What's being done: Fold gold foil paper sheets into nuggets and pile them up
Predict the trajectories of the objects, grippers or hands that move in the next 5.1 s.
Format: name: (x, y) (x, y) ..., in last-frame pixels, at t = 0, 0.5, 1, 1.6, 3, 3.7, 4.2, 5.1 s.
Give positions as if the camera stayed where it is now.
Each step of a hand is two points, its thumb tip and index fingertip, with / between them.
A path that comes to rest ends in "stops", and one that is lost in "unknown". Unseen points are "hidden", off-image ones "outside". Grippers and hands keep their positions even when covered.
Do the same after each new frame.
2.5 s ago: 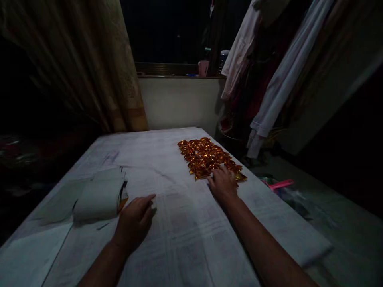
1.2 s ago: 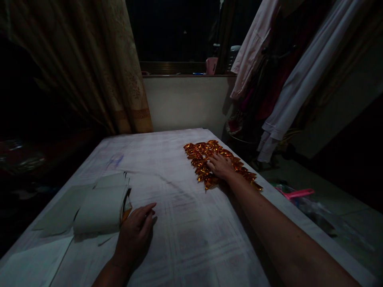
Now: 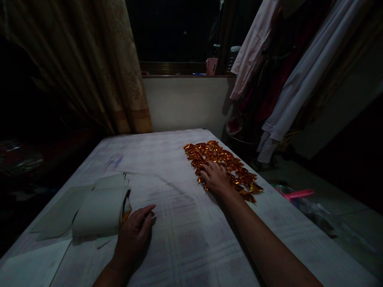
left hand: (149, 214)/(155, 207) (150, 214)/(155, 207) (150, 214)/(155, 207) (150, 214)/(155, 207) (151, 215)/(154, 207) (151, 215)/(154, 207) (139, 215)/(145, 206) (113, 211)/(102, 203)
right hand: (202, 171)/(202, 166) (202, 172)/(202, 166) (202, 171)/(205, 164) (200, 176)/(204, 168) (243, 193)/(238, 187) (240, 191)/(232, 181) (208, 199)/(202, 193) (193, 210)/(187, 207)

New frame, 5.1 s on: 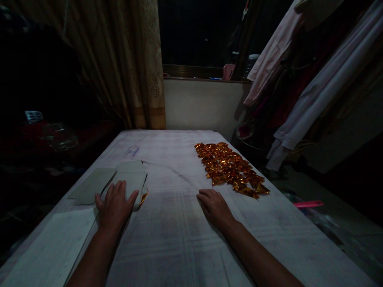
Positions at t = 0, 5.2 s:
right hand: (202, 200)/(196, 197) (180, 202)/(176, 198)

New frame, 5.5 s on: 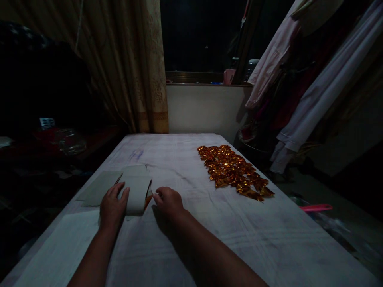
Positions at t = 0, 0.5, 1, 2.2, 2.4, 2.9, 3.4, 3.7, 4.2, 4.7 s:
gold foil paper sheet with pale backing: (135, 195) (139, 197) (167, 194) (190, 205) (192, 206) (194, 214) (191, 209) (190, 209) (191, 210) (194, 209)
left hand: (126, 187)/(125, 184) (133, 189)/(128, 182) (132, 188)/(129, 183) (181, 226)/(183, 207) (183, 233)/(184, 210) (186, 215)/(186, 223) (181, 206)/(181, 207) (181, 207)/(181, 209) (182, 206)/(183, 207) (184, 203)/(182, 207)
right hand: (154, 196)/(155, 193) (152, 188)/(153, 192) (179, 187)/(176, 184) (204, 212)/(196, 208) (206, 215)/(198, 210) (204, 217)/(199, 213) (198, 204)/(195, 201) (197, 204)/(195, 201) (197, 204)/(195, 202) (198, 202)/(196, 194)

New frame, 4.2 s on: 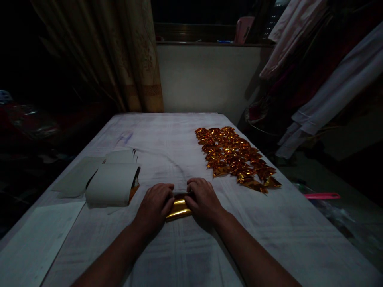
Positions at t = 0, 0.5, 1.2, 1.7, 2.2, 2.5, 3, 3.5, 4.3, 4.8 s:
left hand: (171, 199)/(172, 200) (173, 197)/(171, 200) (171, 195)/(171, 198) (172, 195)/(171, 198) (169, 195)/(168, 196) (169, 195)/(168, 196) (170, 194)/(168, 195) (169, 194)/(172, 188) (171, 195)/(175, 194) (172, 195)/(175, 194)
right hand: (189, 196)/(187, 194) (190, 195)/(188, 185) (191, 192)/(190, 195) (193, 190)/(193, 192) (193, 190)/(190, 191) (193, 190)/(191, 193) (193, 189)/(192, 194) (193, 191)/(191, 194) (185, 202)/(177, 200) (184, 218)/(180, 217)

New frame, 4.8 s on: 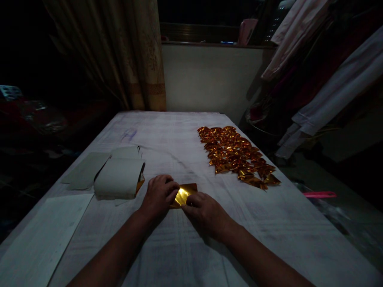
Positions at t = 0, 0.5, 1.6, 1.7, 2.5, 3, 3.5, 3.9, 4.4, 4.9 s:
left hand: (175, 190)/(178, 189) (175, 190)/(179, 190) (182, 204)/(179, 192) (179, 204)/(179, 191) (169, 204)/(176, 188) (167, 205)/(172, 185) (198, 232)/(191, 201) (179, 227)/(177, 204) (179, 203)/(181, 187) (175, 209)/(175, 208)
right hand: (187, 211)/(183, 211) (203, 211)/(196, 208) (194, 231)/(189, 205) (194, 231)/(189, 205) (185, 206)/(182, 190) (190, 199)/(190, 183) (192, 198)/(191, 182) (193, 199)/(191, 183) (193, 199)/(191, 183) (191, 207)/(186, 201)

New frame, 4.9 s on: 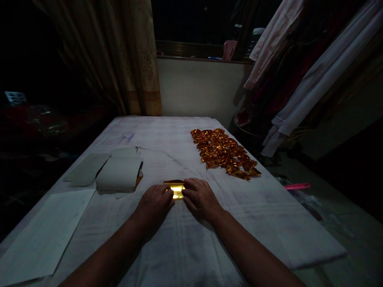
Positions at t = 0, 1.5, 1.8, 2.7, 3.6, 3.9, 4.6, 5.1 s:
left hand: (171, 199)/(171, 199) (166, 191)/(163, 198) (166, 192)/(163, 198) (174, 197)/(184, 191) (158, 202)/(172, 196) (156, 203)/(170, 196) (152, 203)/(166, 197) (167, 190)/(165, 180)
right hand: (185, 197)/(181, 193) (190, 188)/(190, 191) (190, 188)/(191, 191) (190, 188)/(189, 187) (174, 206)/(170, 193) (183, 205)/(183, 188) (177, 208)/(179, 190) (182, 207)/(183, 190)

